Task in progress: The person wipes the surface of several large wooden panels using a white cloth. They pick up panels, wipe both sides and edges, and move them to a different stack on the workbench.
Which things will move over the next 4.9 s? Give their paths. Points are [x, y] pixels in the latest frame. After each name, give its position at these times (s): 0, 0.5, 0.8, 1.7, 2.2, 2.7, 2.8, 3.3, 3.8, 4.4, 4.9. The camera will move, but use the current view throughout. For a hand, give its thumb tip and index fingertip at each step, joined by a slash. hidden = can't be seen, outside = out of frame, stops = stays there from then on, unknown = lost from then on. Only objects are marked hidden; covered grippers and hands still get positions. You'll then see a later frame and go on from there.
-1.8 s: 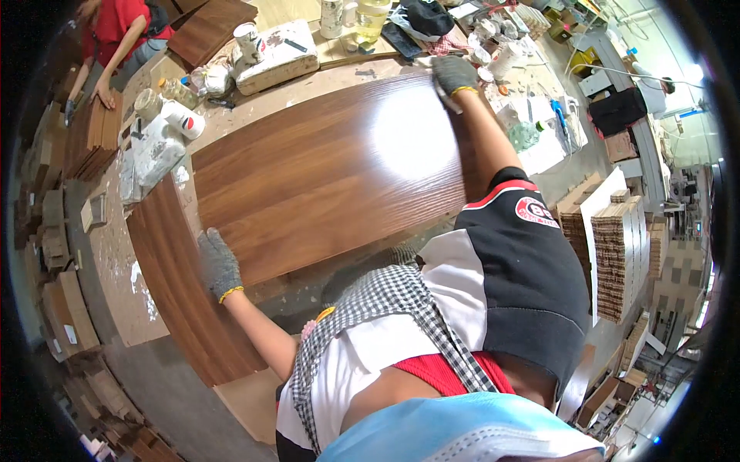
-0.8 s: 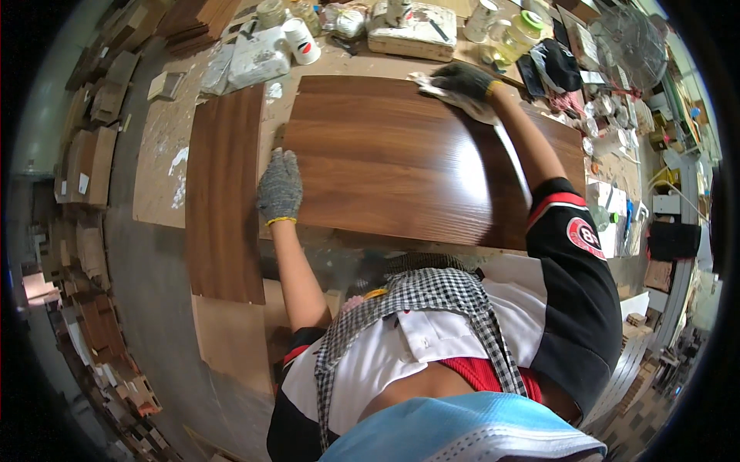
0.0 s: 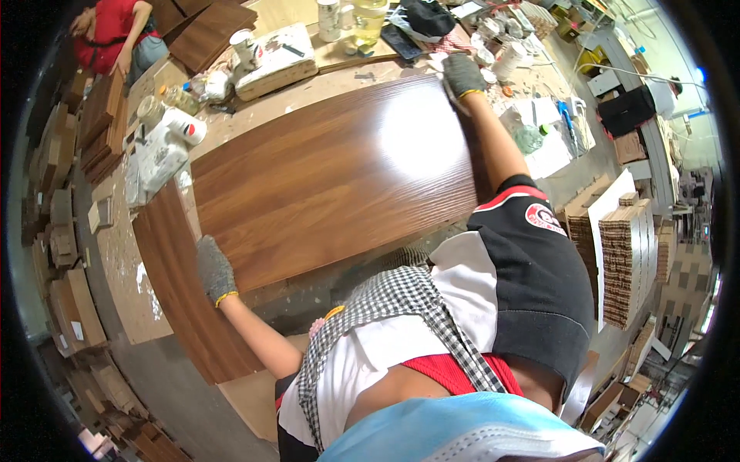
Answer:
white cloth: [445, 76] [474, 84] [486, 100] [496, 128] [499, 140] [522, 178] [521, 195] [350, 210] [258, 309] [228, 257] [226, 247]
left hand: [208, 245]/[204, 239] [203, 243]/[199, 236] [205, 244]/[198, 238] [202, 245]/[198, 234] [206, 240]/[200, 231] [204, 240]/[196, 229] [202, 237]/[194, 229] [222, 227]/[208, 210] [206, 248]/[211, 231] [233, 267]/[231, 254] [233, 265]/[230, 252]
right hand: [443, 67]/[446, 68] [461, 66]/[466, 66] [480, 87]/[479, 82] [476, 145]/[477, 131] [485, 155]/[489, 137] [523, 175]/[522, 171] [536, 175]/[535, 174] [382, 241]/[354, 225] [266, 315]/[256, 321] [233, 265]/[215, 255] [238, 265]/[224, 252]

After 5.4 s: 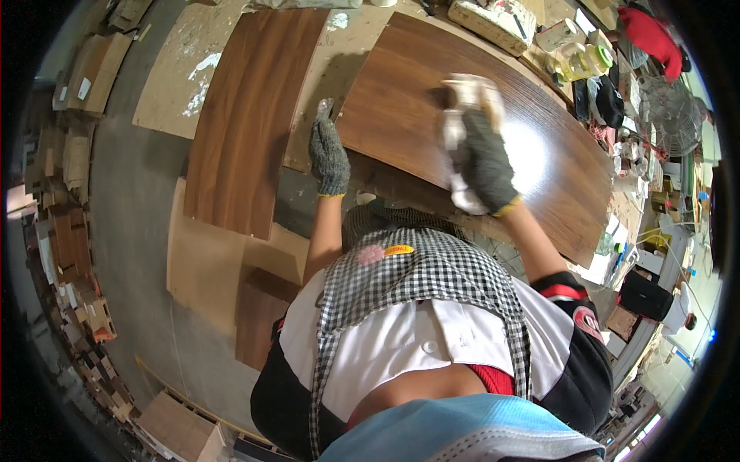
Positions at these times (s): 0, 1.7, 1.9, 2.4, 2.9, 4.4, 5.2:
white cloth: [468, 121] [607, 165] [593, 133] [603, 201] [602, 236] [644, 256] [639, 191]
large dark wooden panel: [486, 133] [486, 133] [486, 133] [486, 133] [486, 133] [509, 143] [512, 150]
left hand: [325, 119]/[326, 101] [379, 82]/[353, 83] [379, 81]/[352, 80] [373, 80]/[353, 78] [345, 76]/[333, 71] [602, 134]/[590, 109] [607, 139]/[595, 115]
right hand: [457, 144]/[453, 118] [615, 160]/[614, 158] [592, 128]/[595, 119] [609, 198]/[613, 198] [609, 234]/[606, 233] [635, 252]/[644, 253] [635, 208]/[633, 194]

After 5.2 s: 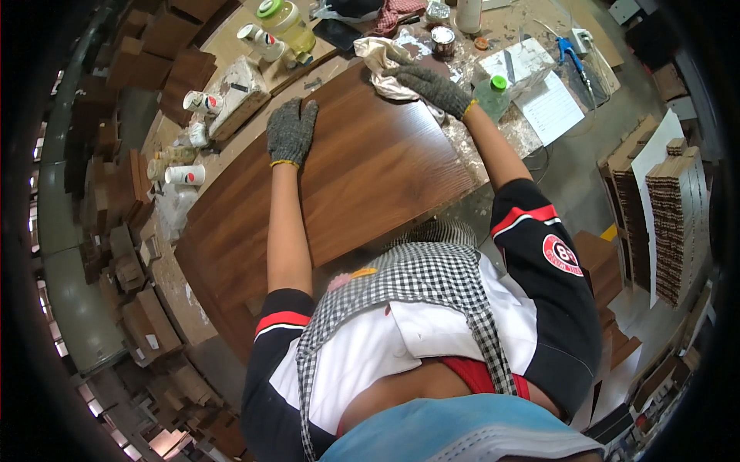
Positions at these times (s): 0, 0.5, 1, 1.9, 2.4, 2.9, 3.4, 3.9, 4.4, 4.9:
white cloth: [387, 67] [435, 137] [434, 47] [212, 209] [236, 184] [402, 68] [411, 82] [432, 25] [431, 40] outside
large dark wooden panel: [324, 179] [329, 186] [334, 173] [324, 173] [328, 174] [327, 171] [303, 178] [236, 170] [255, 191] [266, 173]
left hand: [313, 102]/[297, 98] [310, 106]/[303, 103] [269, 136]/[263, 123] [222, 267]/[225, 263] [216, 262]/[213, 258] [216, 261]/[218, 261] [201, 276]/[212, 283] [190, 286]/[188, 285] [167, 287]/[159, 285] [147, 296]/[150, 279]
right hand: [404, 86]/[392, 77] [439, 140]/[432, 133] [432, 33]/[441, 35] [203, 241]/[192, 233] [252, 199]/[252, 188] [387, 78]/[412, 65] [386, 56]/[400, 45] outside [421, 5]/outside outside

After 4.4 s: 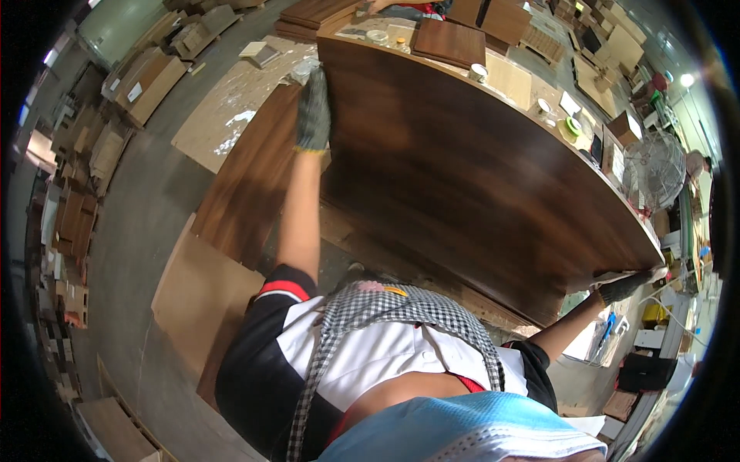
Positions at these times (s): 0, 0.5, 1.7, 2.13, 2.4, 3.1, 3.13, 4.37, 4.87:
white cloth: [630, 276] [689, 255] [540, 98] [671, 257] [616, 291] [603, 335] [604, 337] [688, 260] [472, 59]
large dark wooden panel: [474, 179] [475, 178] [503, 194] [504, 191] [491, 190] [469, 220] [468, 223] [485, 175] [475, 164]
left hand: [325, 89]/[314, 74] [321, 62]/[329, 61] [307, 61]/[308, 50] [314, 67]/[317, 53] [309, 73]/[315, 61] [333, 143]/[329, 147] [325, 148]/[327, 148] [313, 71]/[319, 61] [332, 59]/[342, 52]
right hand: [651, 272]/[652, 263] [672, 249]/[673, 245] [547, 123]/[564, 123] [665, 265]/[657, 263] [610, 282]/[613, 281] [592, 343]/[597, 334] [592, 346]/[597, 338] [672, 273]/[676, 261] [469, 77]/[478, 67]

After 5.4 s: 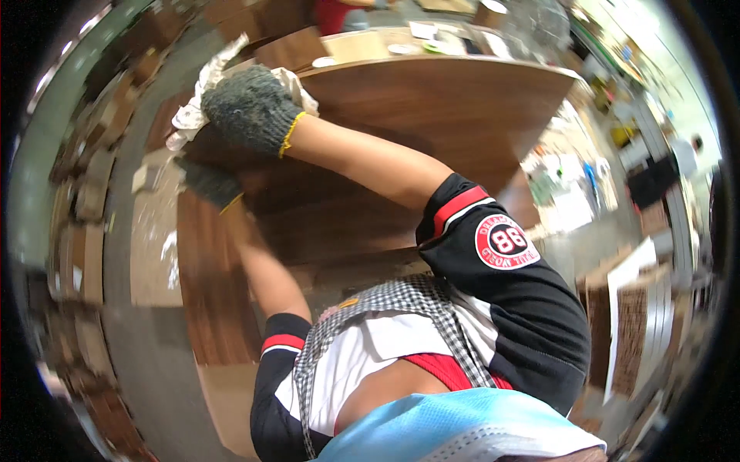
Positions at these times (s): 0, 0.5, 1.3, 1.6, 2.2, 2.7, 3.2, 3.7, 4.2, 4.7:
white cloth: [214, 92] [582, 100] [535, 121] [524, 97] [296, 335] [319, 227] [531, 183] [498, 156] [554, 97] [518, 134]
large dark wooden panel: [387, 144] [393, 136] [366, 195] [355, 200] [343, 208] [379, 199] [386, 204] [401, 196] [394, 141] [377, 186]
left hand: [192, 155]/[183, 161] [197, 179]/[189, 170] [236, 220]/[237, 225] [236, 240]/[237, 232] [195, 280]/[192, 269] [229, 241]/[226, 230] [233, 228]/[230, 229] [221, 214]/[223, 220] [148, 225]/[139, 217] [221, 221]/[202, 214]
right hand: [220, 120]/[225, 114] [558, 109]/[559, 98] [542, 124]/[540, 112] [535, 119]/[530, 104] [289, 309]/[284, 304] [309, 273]/[292, 251] [525, 188]/[532, 189] [503, 167]/[506, 154] [541, 103]/[542, 96] [544, 139]/[532, 125]

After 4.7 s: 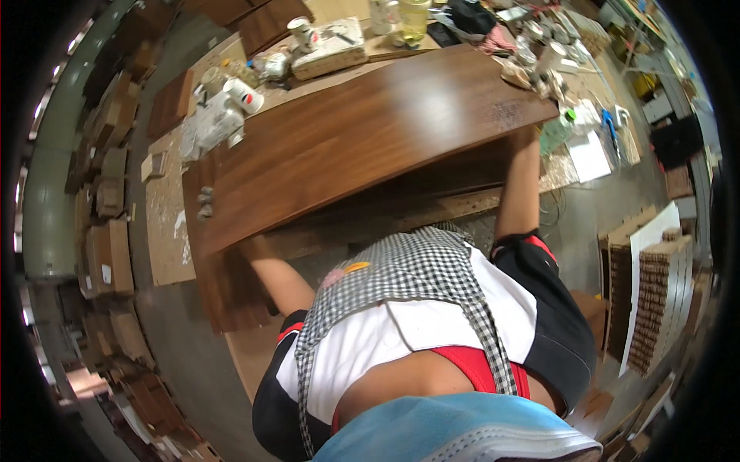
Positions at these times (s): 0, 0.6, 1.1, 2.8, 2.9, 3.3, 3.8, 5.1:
white cloth: [520, 76] [566, 94] [268, 149] [273, 258] [264, 272] [269, 280] [267, 281] [303, 218]
large dark wooden panel: [364, 139] [353, 170] [336, 185] [230, 243] [225, 259] [239, 296] [226, 250] [213, 269]
left hand: [218, 191]/[201, 187] [222, 267]/[219, 247] [261, 263]/[235, 246] [272, 356]/[270, 348] [276, 364]/[275, 357] [285, 374]/[287, 367] [259, 324]/[256, 321] [230, 227]/[229, 216]
right hand: [550, 81]/[536, 66] [565, 92]/[562, 78] [265, 167]/[267, 143] [287, 256]/[267, 250] [273, 270]/[256, 265] [262, 277]/[261, 283] [257, 271]/[260, 281] [267, 248]/[254, 240]

